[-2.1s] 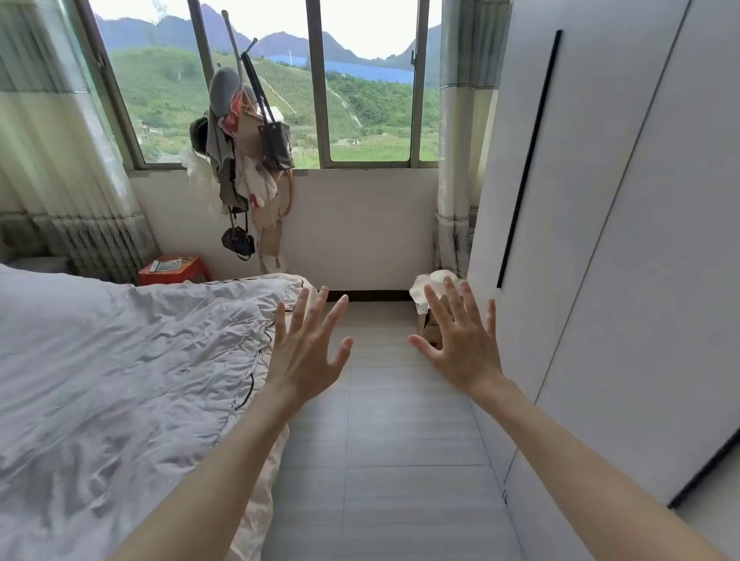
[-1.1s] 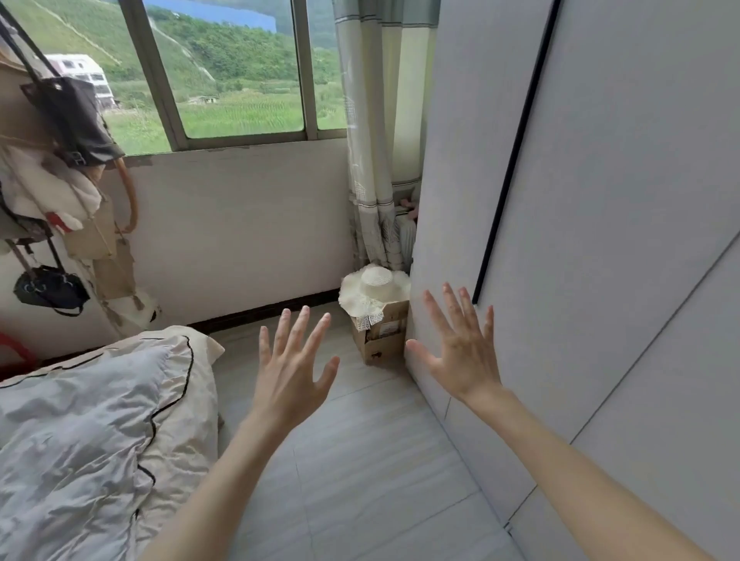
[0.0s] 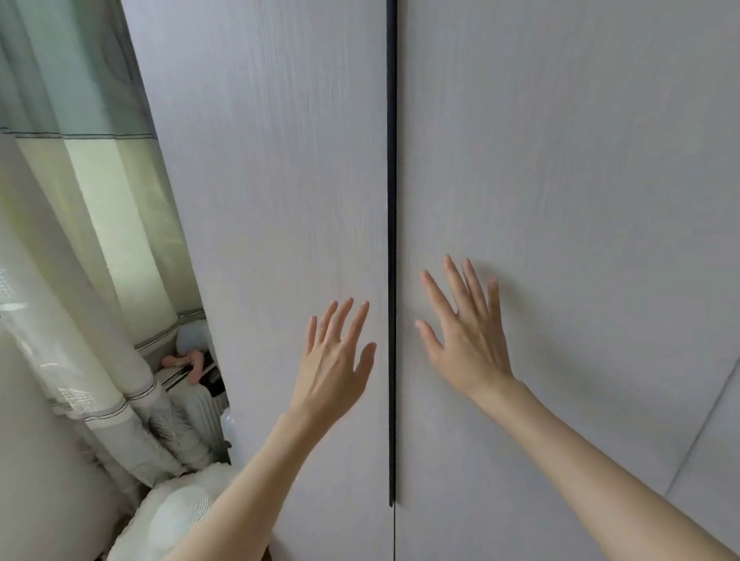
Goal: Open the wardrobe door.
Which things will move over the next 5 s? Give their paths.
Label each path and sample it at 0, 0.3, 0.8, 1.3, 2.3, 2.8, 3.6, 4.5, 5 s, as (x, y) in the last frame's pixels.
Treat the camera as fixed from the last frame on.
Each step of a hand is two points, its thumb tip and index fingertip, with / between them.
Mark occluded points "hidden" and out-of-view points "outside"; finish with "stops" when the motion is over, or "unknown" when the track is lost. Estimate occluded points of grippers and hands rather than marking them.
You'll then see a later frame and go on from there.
wardrobe door with long black handle: (289, 254) (281, 235) (282, 247) (232, 287) (119, 286) (139, 289) stops
plain wardrobe door without handle: (567, 266) (567, 266) (567, 266) (567, 266) (567, 266) (567, 266) (567, 266) (584, 225) outside
left hand: (372, 340)/(364, 302) (386, 281)/(383, 243) (377, 283)/(375, 264) (262, 344)/(262, 317) outside outside (428, 235)/(399, 177) (412, 265)/(373, 191) (568, 432)/(584, 382)
right hand: (422, 314)/(428, 268) (428, 284)/(431, 237) (428, 283)/(430, 237) (293, 353)/(283, 307) outside (77, 387)/(66, 327) (484, 266)/(498, 208) (470, 336)/(518, 262) outside/(671, 416)

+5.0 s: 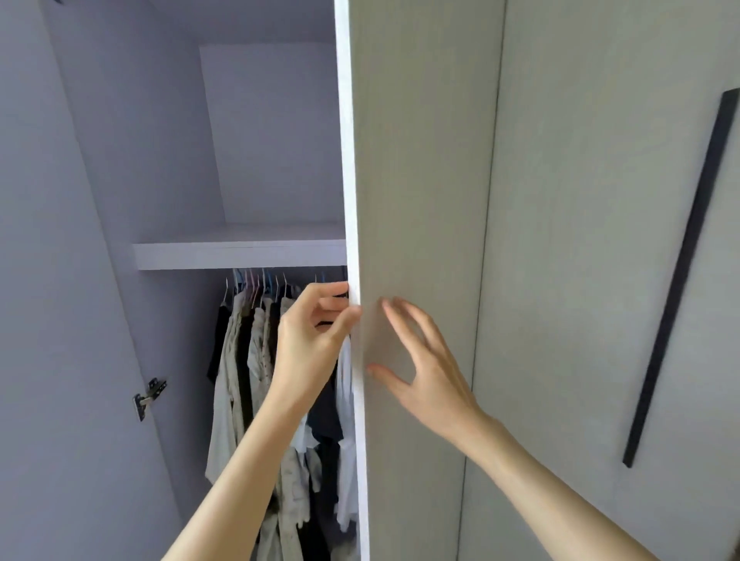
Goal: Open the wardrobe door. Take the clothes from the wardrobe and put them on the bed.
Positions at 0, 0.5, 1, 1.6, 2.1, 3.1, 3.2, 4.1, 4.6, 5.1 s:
plain wardrobe door without handle: (416, 266) (544, 291) (585, 297) (587, 289) (587, 289) hidden hidden hidden hidden hidden
black printed T-shirt on white hanger: (219, 341) (219, 341) (219, 341) (219, 341) (219, 341) (225, 325) (224, 337) (217, 342) (211, 385) (255, 443)
left hand: (357, 308)/(356, 287) (517, 366)/(550, 314) (634, 417)/(665, 339) (380, 377)/(373, 333) (253, 374)/(247, 343) (226, 336)/(220, 328) (219, 336)/(217, 329) (207, 313)/(206, 315) (206, 366)/(206, 369) (203, 432)/(205, 425)
right hand: (364, 364)/(382, 294) (541, 389)/(561, 327) (701, 388)/(696, 342) (415, 354)/(419, 310) (290, 352)/(297, 329) (234, 328)/(236, 329) (238, 327)/(239, 326) (244, 326)/(243, 323) (201, 343)/(211, 353) (239, 399)/(243, 402)

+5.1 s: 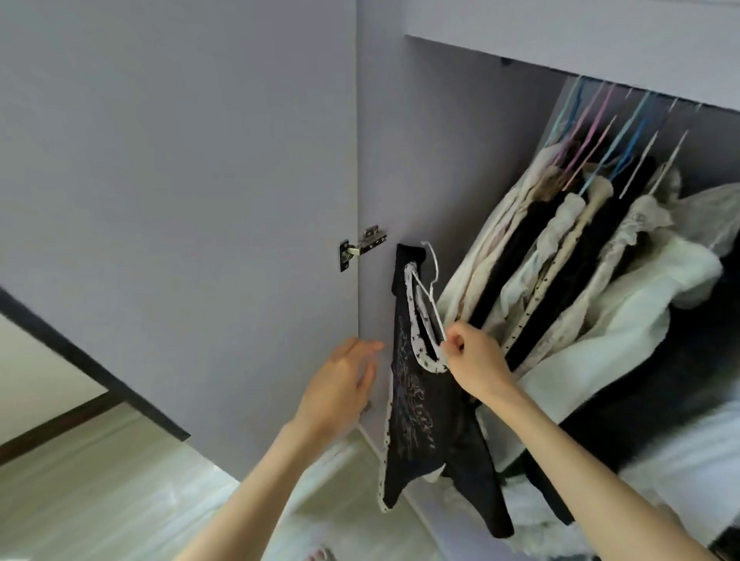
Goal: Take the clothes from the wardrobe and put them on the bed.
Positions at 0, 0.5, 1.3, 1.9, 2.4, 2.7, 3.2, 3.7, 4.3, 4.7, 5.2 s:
black printed T-shirt on white hanger: (428, 416) (407, 509) outside hidden hidden hidden hidden hidden outside stops
left hand: (373, 356)/(383, 342) (307, 391)/(312, 365) outside unknown
right hand: (443, 338)/(445, 348) (421, 382)/(417, 392) outside unknown

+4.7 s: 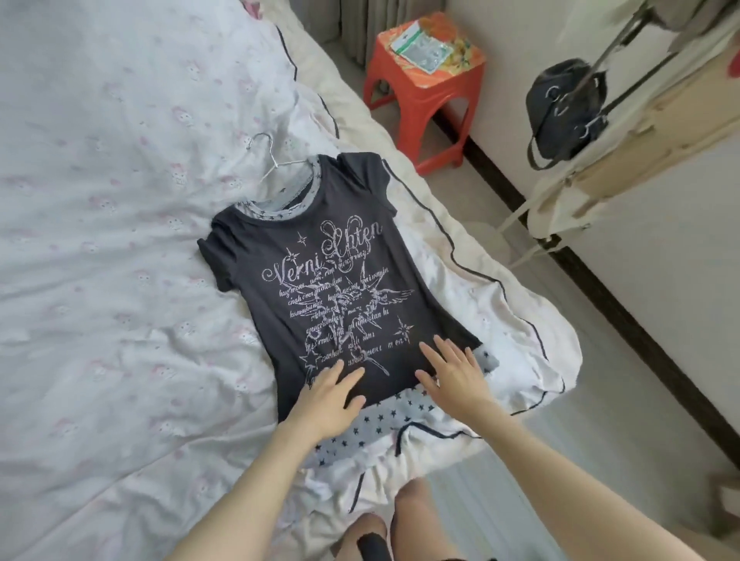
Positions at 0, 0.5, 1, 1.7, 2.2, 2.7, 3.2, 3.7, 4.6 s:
left hand: (362, 392)/(362, 362) (540, 481)/(540, 409) outside unknown
right hand: (416, 365)/(420, 334) (665, 551)/(691, 510) unknown

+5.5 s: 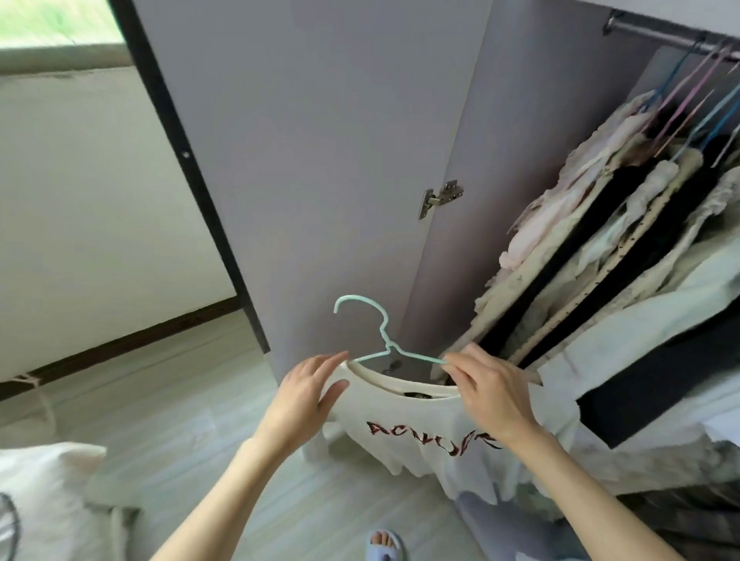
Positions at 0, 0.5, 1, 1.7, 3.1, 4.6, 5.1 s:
white ACHOCK T-shirt on mint hanger: (428, 440) (172, 500) outside hidden outside outside outside
left hand: (351, 377)/(350, 353) outside unknown
right hand: (449, 359)/(443, 363) (153, 386)/(181, 385) outside unknown

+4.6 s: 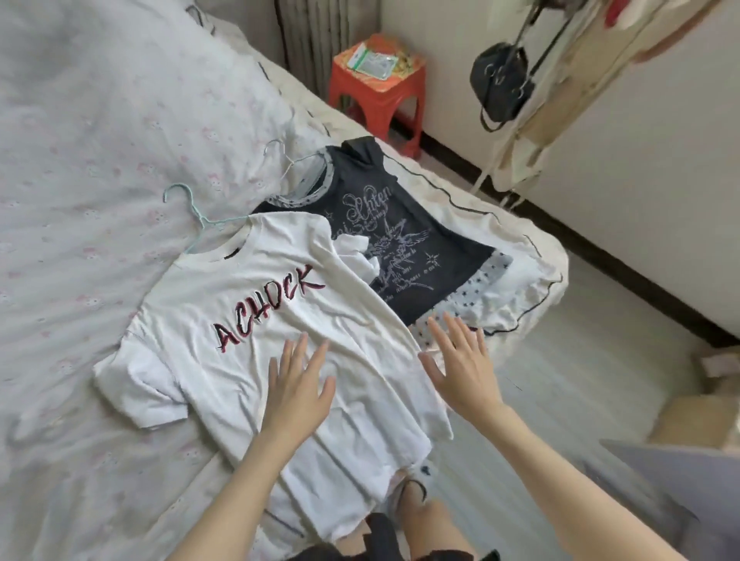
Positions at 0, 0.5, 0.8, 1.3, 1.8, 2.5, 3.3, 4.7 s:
left hand: (331, 375)/(324, 337) (715, 427)/(684, 372) outside outside unknown
right hand: (419, 350)/(429, 319) outside outside outside unknown

